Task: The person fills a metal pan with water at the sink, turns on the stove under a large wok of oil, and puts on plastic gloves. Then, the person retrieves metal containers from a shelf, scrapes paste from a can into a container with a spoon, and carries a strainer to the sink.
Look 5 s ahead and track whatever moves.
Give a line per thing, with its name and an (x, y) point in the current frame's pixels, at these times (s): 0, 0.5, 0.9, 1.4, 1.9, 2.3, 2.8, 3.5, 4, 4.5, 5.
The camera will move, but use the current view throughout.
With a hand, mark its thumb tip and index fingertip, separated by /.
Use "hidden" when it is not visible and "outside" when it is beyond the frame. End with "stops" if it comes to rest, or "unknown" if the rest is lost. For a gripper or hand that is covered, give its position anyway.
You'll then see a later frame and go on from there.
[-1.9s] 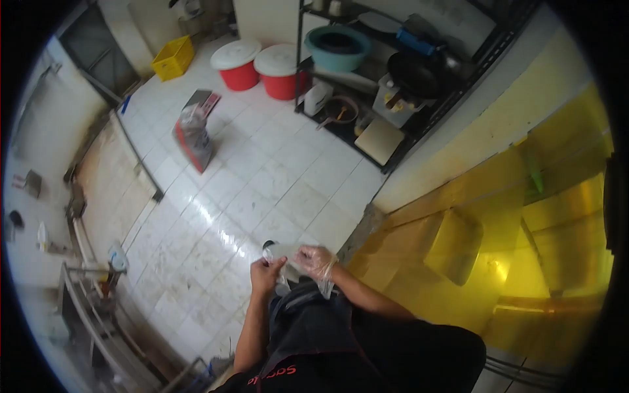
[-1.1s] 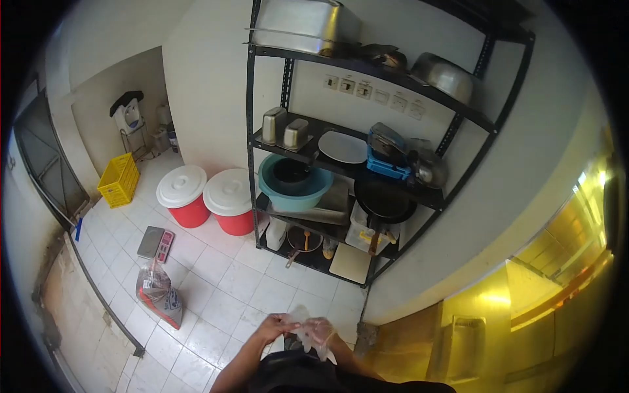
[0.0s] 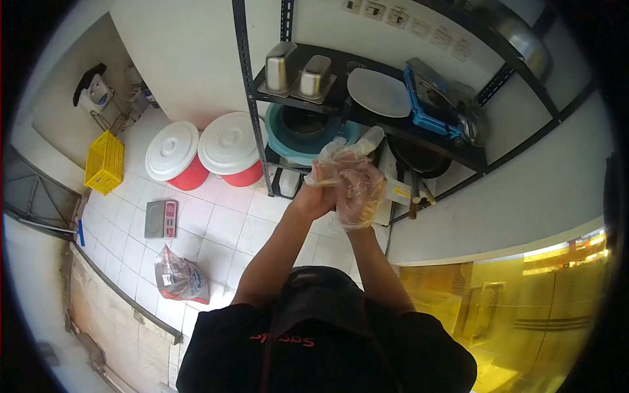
large deep steel pan: outside outside outside outside outside outside outside outside (288, 200) outside (383, 392)
left hand: (313, 160)/(351, 155) (235, 153)/(281, 132) (236, 137)/(253, 98) (205, 77)/(233, 51) outside outside outside (151, 38)/(189, 7) (181, 177)/(218, 145) outside/(385, 387) (399, 388)/(393, 381)
right hand: (338, 178)/(347, 170) (268, 184)/(266, 179) (255, 167)/(256, 163) (258, 118)/(257, 112) outside unknown

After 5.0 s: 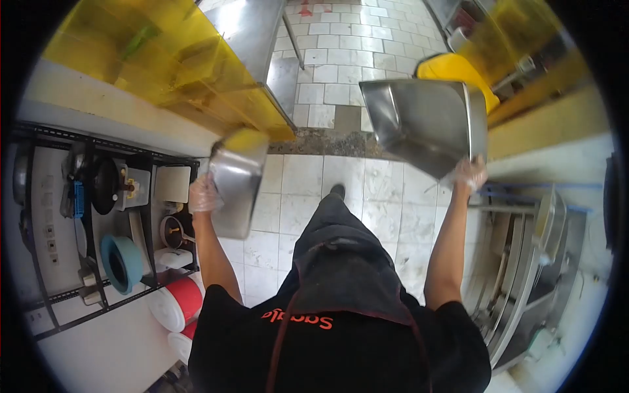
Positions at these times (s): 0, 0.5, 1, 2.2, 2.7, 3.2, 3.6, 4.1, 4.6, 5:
large deep steel pan: (425, 123) (391, 55) (368, 9) outside outside outside outside (226, 9) (198, 4) outside
large deep steel pan: (236, 182) (297, 153) (326, 75) outside (236, 1) (239, 15) (235, 10) hidden hidden hidden
left hand: (210, 174)/(209, 182) (284, 141)/(280, 152) (319, 70)/(315, 80) outside outside (238, 7)/(240, 10) (230, 8)/(237, 8) (263, 28)/(267, 31) (275, 25)/(277, 27) (261, 9)/(261, 11)
right hand: (466, 157)/(469, 161) (430, 74)/(431, 74) (395, 5)/(392, 5) outside outside outside outside outside outside outside

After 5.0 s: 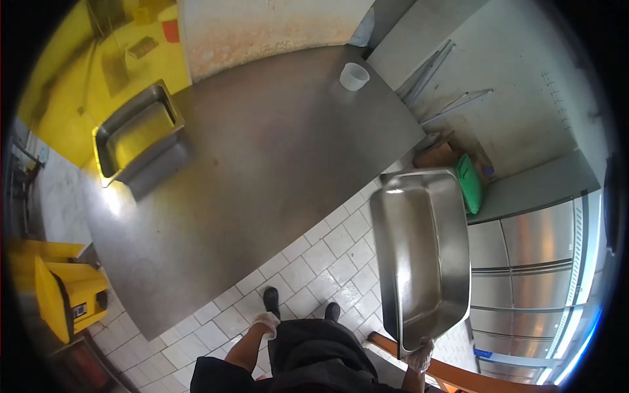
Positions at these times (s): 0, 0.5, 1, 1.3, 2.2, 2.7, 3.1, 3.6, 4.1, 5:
large deep steel pan: (423, 257) (276, 223) (240, 217) stops
left hand: (270, 326)/(271, 323) (262, 350)/(262, 349) outside outside outside outside unknown
right hand: (421, 338)/(421, 333) (347, 255)/(343, 245) (180, 374)/(163, 365) outside unknown

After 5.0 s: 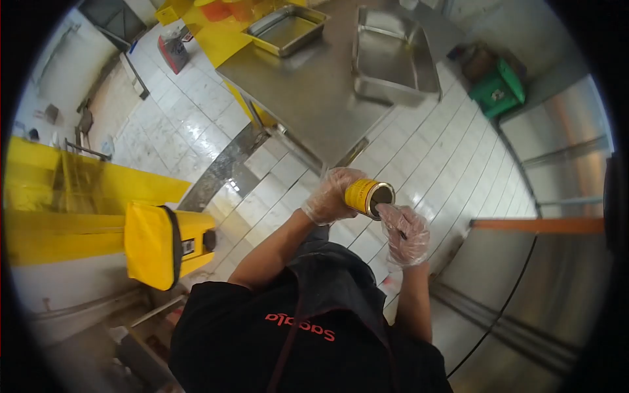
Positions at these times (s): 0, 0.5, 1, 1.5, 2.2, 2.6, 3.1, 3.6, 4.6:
yellow can: (370, 197) (332, 30) outside outside outside outside outside outside outside
black-handled spoon: (393, 222) (357, 26) outside outside outside outside outside outside outside
left hand: (360, 206)/(367, 178) (329, 73)/(324, 49) (273, 41)/(258, 32) (286, 25)/(273, 17) (274, 31)/(263, 19) (282, 29)/(270, 18) (292, 22)/(286, 6) (268, 32)/(262, 19) (298, 29)/(287, 13)
right hand: (387, 220)/(384, 207) (368, 58)/(363, 57) (312, 12)/(310, 12) (304, 8)/(301, 7) (317, 6)/(314, 6) (314, 5)/(312, 4) (307, 9)/(304, 10) (315, 8)/(312, 9) (309, 7)/(307, 11)

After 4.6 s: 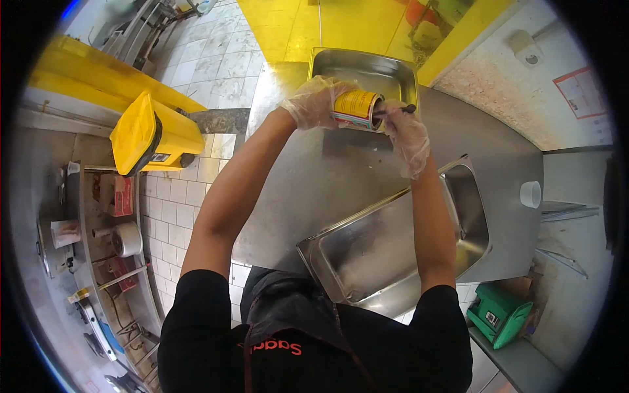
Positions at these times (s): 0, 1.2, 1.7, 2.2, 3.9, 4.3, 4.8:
yellow can: (358, 109) (201, 143) (128, 212) (82, 220) hidden hidden hidden
black-handled spoon: (392, 111) (265, 124) hidden hidden hidden hidden hidden
yellow plastic strip curtain: (359, 28) (359, 28) (359, 28) (359, 28) (106, 71) (102, 67) (96, 60)
left hand: (339, 123)/(355, 88) (205, 161)/(194, 137) (136, 217)/(125, 211) (84, 219)/(87, 219) (159, 60)/(154, 59) (175, 44)/(176, 50) (156, 44)/(159, 51)
right hand: (386, 110)/(381, 111) (278, 126)/(276, 122) (125, 189)/(127, 183) (186, 159)/(185, 156) (247, 109)/(255, 114) (263, 42)/(267, 47) outside

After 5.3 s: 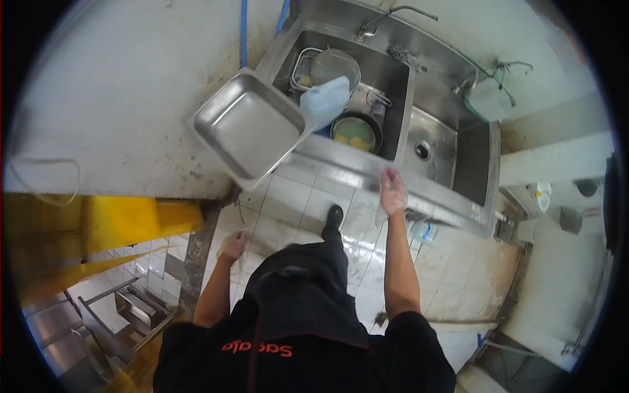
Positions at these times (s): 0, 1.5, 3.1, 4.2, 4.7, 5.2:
round mesh strainer: (334, 71) (412, 58) (533, 210) (506, 189) (555, 166) (516, 178)
small square steel pan: (251, 128) (266, 185) (446, 142) (422, 138) stops
left hand: (248, 234)/(242, 234) (269, 242)/(263, 239) (454, 164)/(450, 167) (458, 96)/(453, 97) (486, 173)/(483, 165) (240, 290)/(241, 289)
right hand: (385, 176)/(389, 171) (445, 117)/(443, 98) (501, 237)/(503, 235) (498, 229)/(504, 223) (530, 211)/(538, 206) (503, 227)/(514, 214)

